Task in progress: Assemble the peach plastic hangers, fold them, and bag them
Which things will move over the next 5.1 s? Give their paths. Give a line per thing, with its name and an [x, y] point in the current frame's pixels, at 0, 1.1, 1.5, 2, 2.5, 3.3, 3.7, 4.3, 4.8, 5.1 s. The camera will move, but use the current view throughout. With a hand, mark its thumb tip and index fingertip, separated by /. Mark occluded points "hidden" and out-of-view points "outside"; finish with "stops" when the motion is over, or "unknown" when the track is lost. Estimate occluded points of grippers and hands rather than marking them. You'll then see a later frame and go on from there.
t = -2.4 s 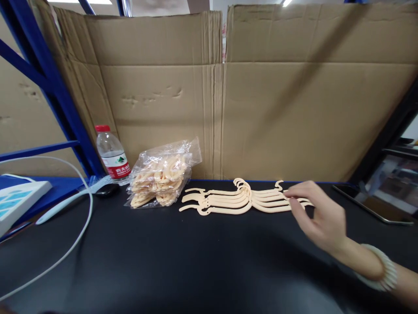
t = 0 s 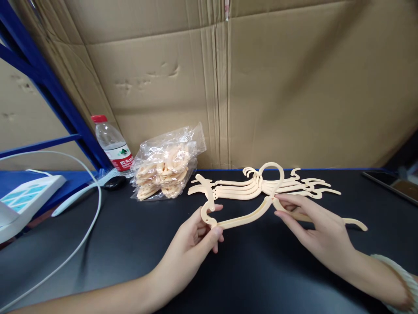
peach plastic folding hanger: [270, 201] [244, 191] [242, 190] [249, 246] [242, 248] [242, 243] [243, 241] [238, 230] stops
left hand: [224, 224]/[223, 207] [194, 201]/[200, 190] [194, 198]/[199, 188] [215, 205]/[211, 199] [230, 212]/[224, 213] [228, 226]/[236, 217] [235, 270]/[249, 236] [231, 256]/[241, 229] [228, 254]/[240, 229] [227, 253]/[239, 229]
right hand: [280, 210]/[276, 200] [298, 193]/[281, 186] [287, 198]/[284, 190] [283, 209]/[274, 191] [263, 241]/[256, 238] [262, 260]/[243, 226] [269, 255]/[247, 243] [266, 257]/[245, 232] [265, 259]/[244, 230] [265, 259]/[244, 229]

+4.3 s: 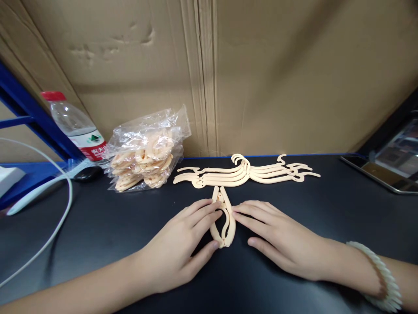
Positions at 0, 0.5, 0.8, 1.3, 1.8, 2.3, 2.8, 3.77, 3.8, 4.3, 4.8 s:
peach plastic folding hanger: [249, 178] [249, 178] [249, 178] [249, 178] [248, 179] [254, 165] [258, 160] [234, 176] [234, 176] [236, 178] [229, 171]
left hand: [216, 243]/[227, 216] [213, 241]/[226, 216] [212, 240]/[225, 217] [211, 240]/[225, 217] [207, 237]/[224, 217] [189, 204]/[194, 197] [192, 205]/[183, 176] [189, 197]/[197, 205] [188, 196]/[197, 204] [186, 195]/[197, 197] [185, 192]/[193, 201]
right hand: [250, 241]/[230, 219] [249, 243]/[230, 217] [249, 243]/[230, 216] [257, 220]/[239, 206] [270, 184]/[265, 185] [272, 176]/[271, 177] [275, 179]/[274, 177] [282, 176]/[275, 174] [283, 175]/[275, 174] [291, 172]/[274, 171] [285, 177]/[269, 176]

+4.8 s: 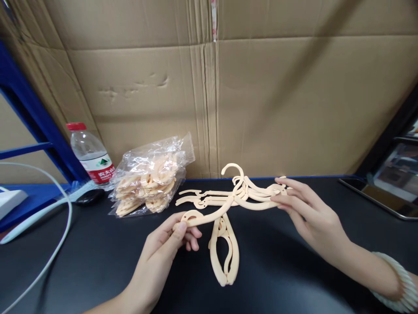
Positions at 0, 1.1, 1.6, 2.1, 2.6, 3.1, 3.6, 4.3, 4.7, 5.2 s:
peach plastic folding hanger: [224, 251] [224, 251] [224, 251] [224, 251] [224, 251] [224, 251] [217, 242] [214, 240] [215, 239] [215, 249]
peach plastic folding hanger: [233, 197] [251, 278] [242, 272] [246, 274] [244, 293] [254, 247] [249, 246] stops
left hand: [190, 219]/[197, 227] [219, 246]/[212, 262] [225, 258]/[221, 273] [229, 273]/[230, 288] [236, 273]/[237, 284] [217, 254]/[223, 236] outside/[240, 261] outside/[242, 255] outside/[242, 255] [216, 273]/[230, 235]
right hand: [287, 203]/[272, 201] [273, 235]/[262, 212] [270, 282]/[243, 259] [273, 282]/[246, 265] outside [262, 256]/[241, 227] [256, 262]/[240, 232] [253, 265]/[235, 232] [253, 267]/[237, 233] [280, 199]/[270, 197]

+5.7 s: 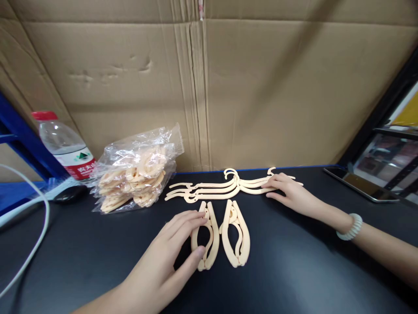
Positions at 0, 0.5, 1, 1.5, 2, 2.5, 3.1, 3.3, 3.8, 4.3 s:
peach plastic folding hanger: [239, 188] [243, 173] [241, 169] [228, 188] [223, 190] [223, 188] [221, 187] [220, 187] [245, 251] [230, 265]
left hand: [201, 244]/[211, 225] [189, 226]/[196, 216] [178, 219]/[165, 190] [191, 229]/[197, 214] [187, 218]/[195, 225] [186, 218]/[193, 226] [185, 217]/[193, 225] [185, 216]/[193, 224] [193, 224]/[192, 241] [210, 238]/[206, 255]
right hand: [266, 193]/[263, 192] [270, 182]/[271, 184] [267, 187]/[266, 184] [261, 204]/[256, 199] [270, 189]/[269, 184] [271, 187]/[270, 185] [269, 196]/[262, 195] [266, 196]/[263, 189] [270, 191]/[269, 196] [263, 281]/[235, 246]

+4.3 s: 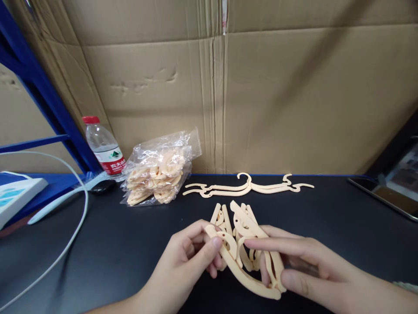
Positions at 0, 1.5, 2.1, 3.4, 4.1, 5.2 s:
peach plastic folding hanger: [251, 259] [278, 221] [273, 231] [270, 229] stops
peach plastic folding hanger: [250, 188] [250, 188] [250, 188] [265, 174] [259, 187] [235, 191]
left hand: [229, 234]/[224, 251] [221, 273]/[247, 264] [231, 303]/[254, 262] [211, 243]/[220, 218] [208, 232]/[196, 192] [193, 206]/[199, 213]
right hand: [281, 283]/[253, 245] [273, 217]/[267, 219] [269, 242]/[261, 223] [285, 189]/[285, 188] [284, 204]/[278, 201] [297, 194]/[282, 190]

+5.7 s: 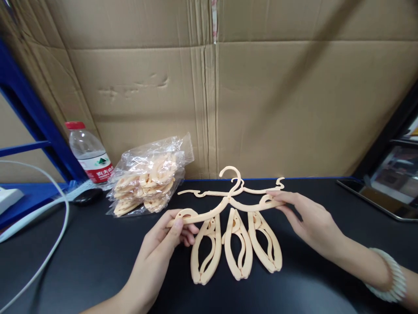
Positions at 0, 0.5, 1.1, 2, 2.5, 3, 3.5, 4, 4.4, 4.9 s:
peach plastic folding hanger: [206, 249] [206, 249] [206, 249] [206, 249] [206, 249] [206, 249] [207, 238] [208, 220] [208, 226] [208, 226]
peach plastic folding hanger: [238, 245] [238, 245] [238, 245] [238, 245] [238, 245] [238, 245] [238, 242] [234, 222] stops
peach plastic folding hanger: [265, 241] [265, 241] [265, 241] [265, 241] [265, 241] [265, 241] [265, 237] [257, 220] stops
peach plastic folding hanger: [229, 200] [237, 229] [239, 273] [254, 275] [289, 224] [287, 222] [278, 223] [274, 211] [278, 220] [278, 220]
left hand: [185, 217]/[193, 223] [192, 222]/[189, 230] [218, 244]/[214, 258] [227, 258]/[227, 258] [226, 300]/[246, 273] [219, 295]/[246, 271] outside/[243, 266] [222, 273]/[233, 228] [209, 251]/[220, 223] [203, 246]/[215, 224]
right hand: [282, 205]/[271, 199] [277, 206]/[273, 194] outside/[243, 267] [273, 279]/[247, 251] [273, 208]/[281, 215] [273, 212]/[281, 208] [263, 271]/[246, 222] [254, 225]/[244, 206] [276, 192]/[266, 185] [276, 190]/[272, 194]

